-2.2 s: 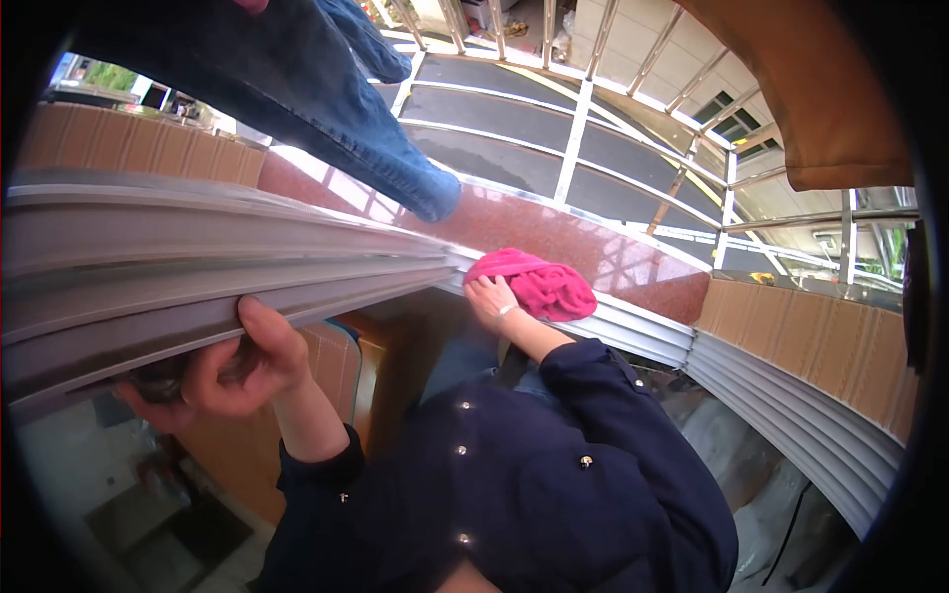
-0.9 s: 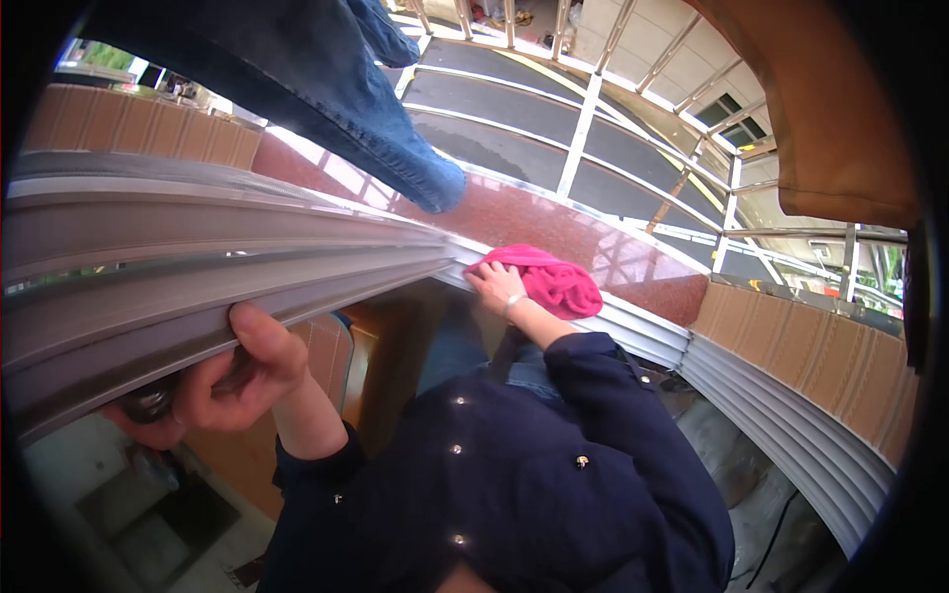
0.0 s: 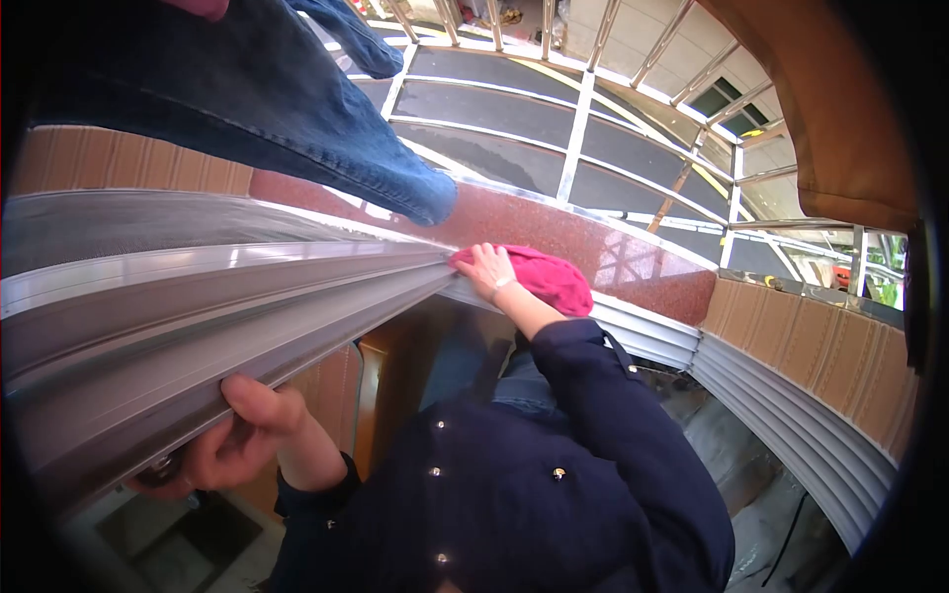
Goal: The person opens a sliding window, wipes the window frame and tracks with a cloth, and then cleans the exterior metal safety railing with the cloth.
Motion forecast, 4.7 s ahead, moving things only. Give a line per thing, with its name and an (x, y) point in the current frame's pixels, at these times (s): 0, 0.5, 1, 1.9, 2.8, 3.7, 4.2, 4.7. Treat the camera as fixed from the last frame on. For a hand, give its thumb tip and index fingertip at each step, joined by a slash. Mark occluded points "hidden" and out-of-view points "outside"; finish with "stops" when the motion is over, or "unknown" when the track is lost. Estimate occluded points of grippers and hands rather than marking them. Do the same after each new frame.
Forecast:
pink cleaning cloth: (537, 277) (535, 276) (533, 273) (678, 303) (614, 221) (566, 185) (538, 179) (417, 162)
left hand: (227, 378)/(214, 414) (223, 382)/(212, 413) (228, 380)/(217, 413) (531, 332)/(550, 322) (512, 192)/(495, 173) (511, 195)/(486, 175) (510, 200)/(482, 178) (511, 217)/(500, 210)
right hand: (471, 271)/(460, 264) (473, 272)/(461, 263) (476, 271)/(468, 261) (659, 297)/(675, 285) (587, 213)/(592, 202) (533, 194)/(530, 185) (514, 185)/(506, 180) (395, 164)/(392, 162)

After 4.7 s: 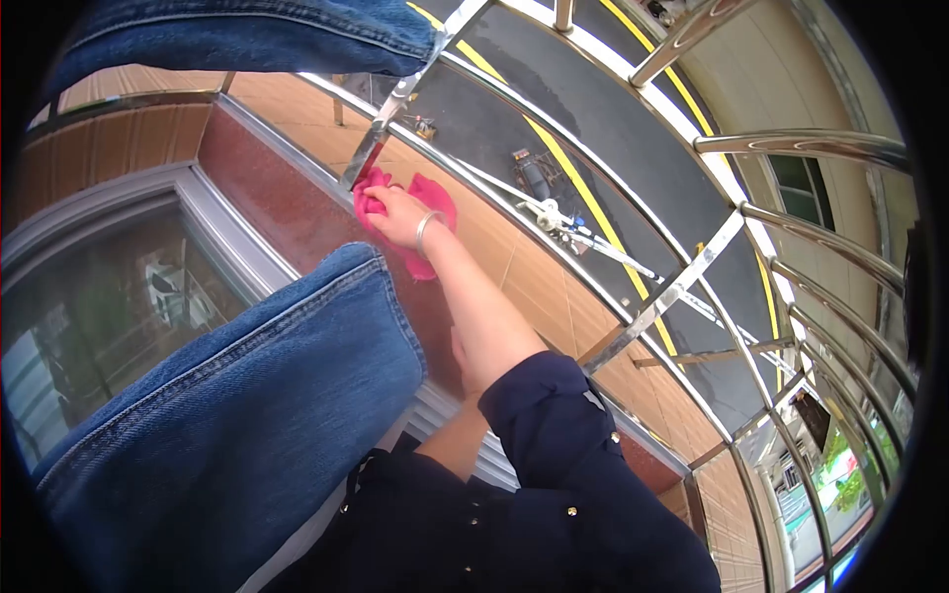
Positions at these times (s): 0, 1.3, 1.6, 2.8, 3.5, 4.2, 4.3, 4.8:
pink cleaning cloth: (412, 216) (643, 312) (629, 338) (750, 274) (751, 265) (677, 196) (692, 175) (664, 166)
right hand: (375, 216)/(375, 200) (611, 299)/(618, 287) (621, 356)/(636, 332) (772, 282)/(770, 261) (775, 268)/(768, 243) (711, 211)/(712, 190) (715, 192)/(715, 170) (680, 188)/(680, 154)

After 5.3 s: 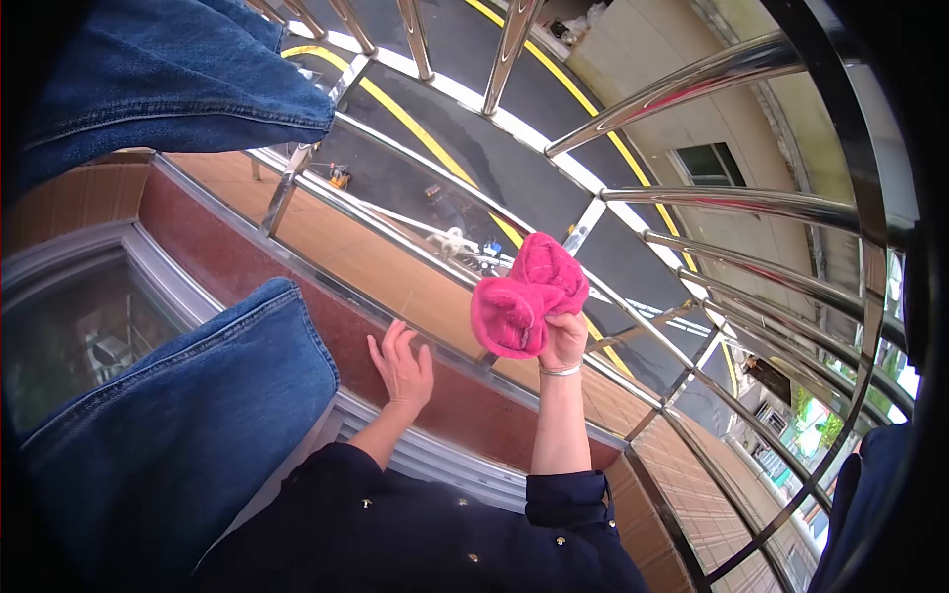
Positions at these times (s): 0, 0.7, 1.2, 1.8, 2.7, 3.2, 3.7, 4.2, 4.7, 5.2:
pink cleaning cloth: (528, 295) (467, 257) (423, 150) (490, 164) (430, 111) (522, 167) (484, 139) (496, 150) (491, 155) (484, 150)
left hand: (428, 346)/(416, 327) (441, 203)/(462, 202) (362, 95)/(383, 80) (445, 113)/(475, 102) (390, 88)/(417, 71) (458, 126)/(491, 117) (431, 110)/(457, 101) (465, 128)/(489, 122) (475, 127)/(495, 124) (446, 109)/(471, 107)
right hand: (552, 317)/(556, 275) (567, 229)/(602, 225) (570, 231)/(588, 232) stops

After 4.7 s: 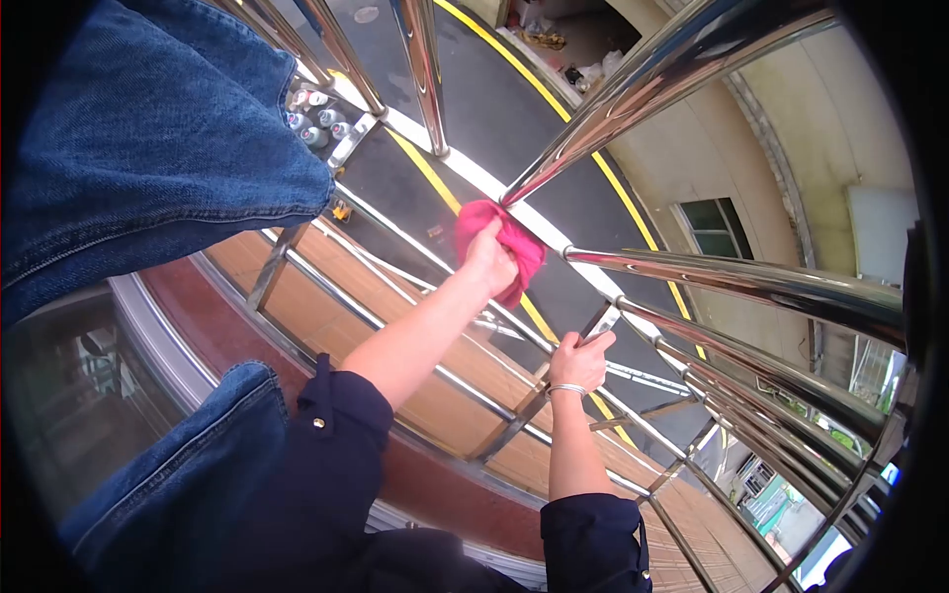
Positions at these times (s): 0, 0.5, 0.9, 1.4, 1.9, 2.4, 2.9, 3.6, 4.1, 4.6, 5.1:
pink cleaning cloth: (504, 246) (498, 242) (469, 195) (417, 183) (491, 230) (539, 237) (502, 230) (519, 256) (511, 251) (498, 198) (617, 336)
left hand: (490, 213)/(512, 210) (459, 191)/(488, 189) (404, 154)/(434, 143) (391, 146)/(408, 138) (503, 220)/(518, 213) (506, 221)/(523, 217) (496, 212)/(509, 209) (494, 226)/(510, 225) (489, 231)/(508, 225) (490, 195)/(518, 190) (598, 289)/(610, 297)

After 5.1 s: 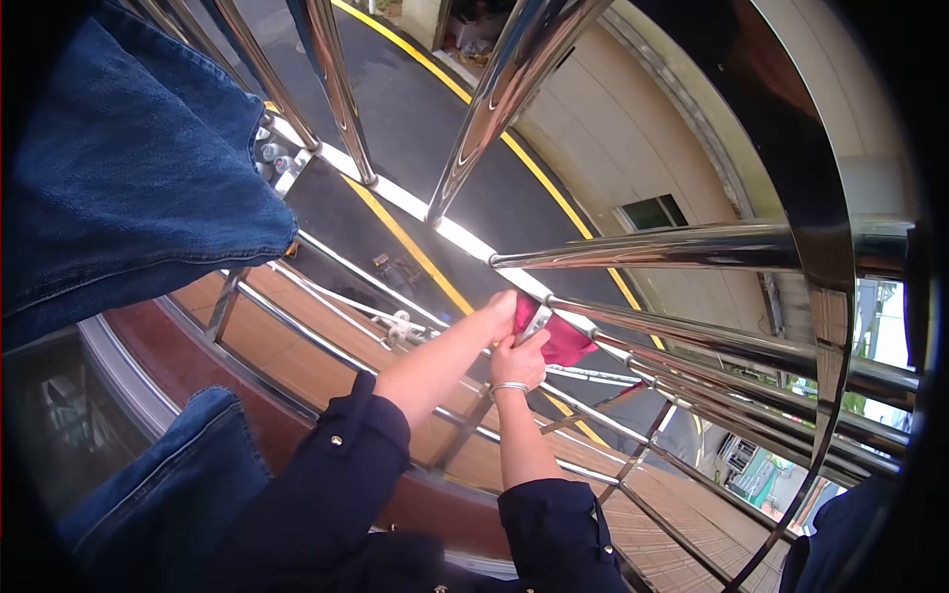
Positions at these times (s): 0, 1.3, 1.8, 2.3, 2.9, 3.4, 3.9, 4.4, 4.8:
pink cleaning cloth: (555, 334) (509, 428) (574, 403) (540, 345) (562, 346) (615, 382) (624, 370) stops
left hand: (530, 292)/(543, 298) (550, 462)/(557, 463) (535, 364)/(522, 331) stops
right hand: (513, 338)/(535, 339) (526, 462)/(550, 408) (629, 405)/(622, 383) (580, 313)/(567, 292) (598, 350)/(589, 328) (644, 394)/(652, 376) (635, 366)/(630, 352) (632, 364)/(631, 349) (638, 363)/(638, 347)

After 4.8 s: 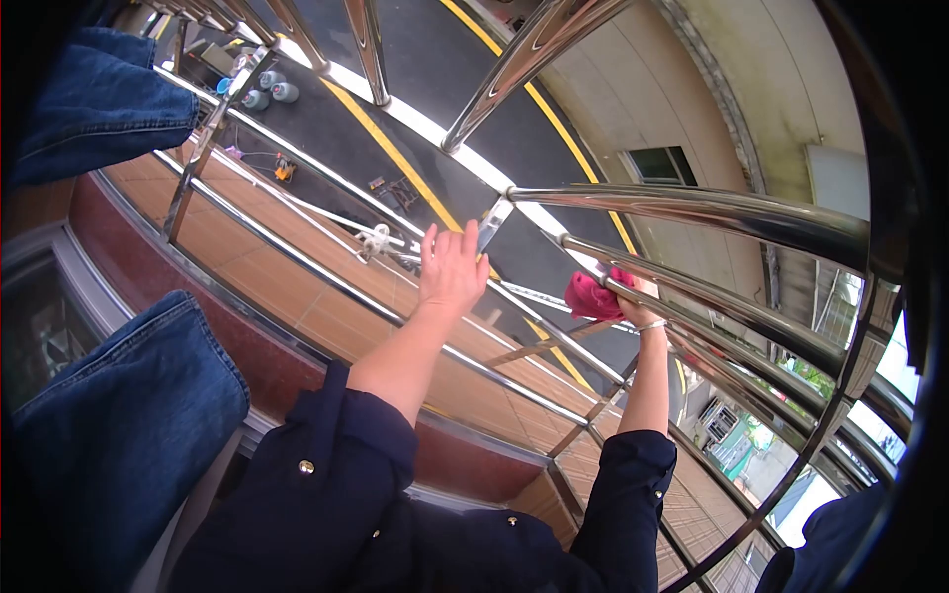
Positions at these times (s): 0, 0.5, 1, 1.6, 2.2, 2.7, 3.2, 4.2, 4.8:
pink cleaning cloth: (599, 295) (597, 296) (597, 294) (598, 294) (591, 287) (592, 310) (656, 355) (629, 317) (635, 327)
right hand: (615, 283)/(616, 265) (616, 286)/(615, 268) (614, 286)/(612, 274) (616, 289)/(614, 279) (607, 297)/(618, 281) (606, 327)/(617, 313) (669, 359)/(690, 352) (642, 323)/(640, 306) (636, 328)/(646, 314)

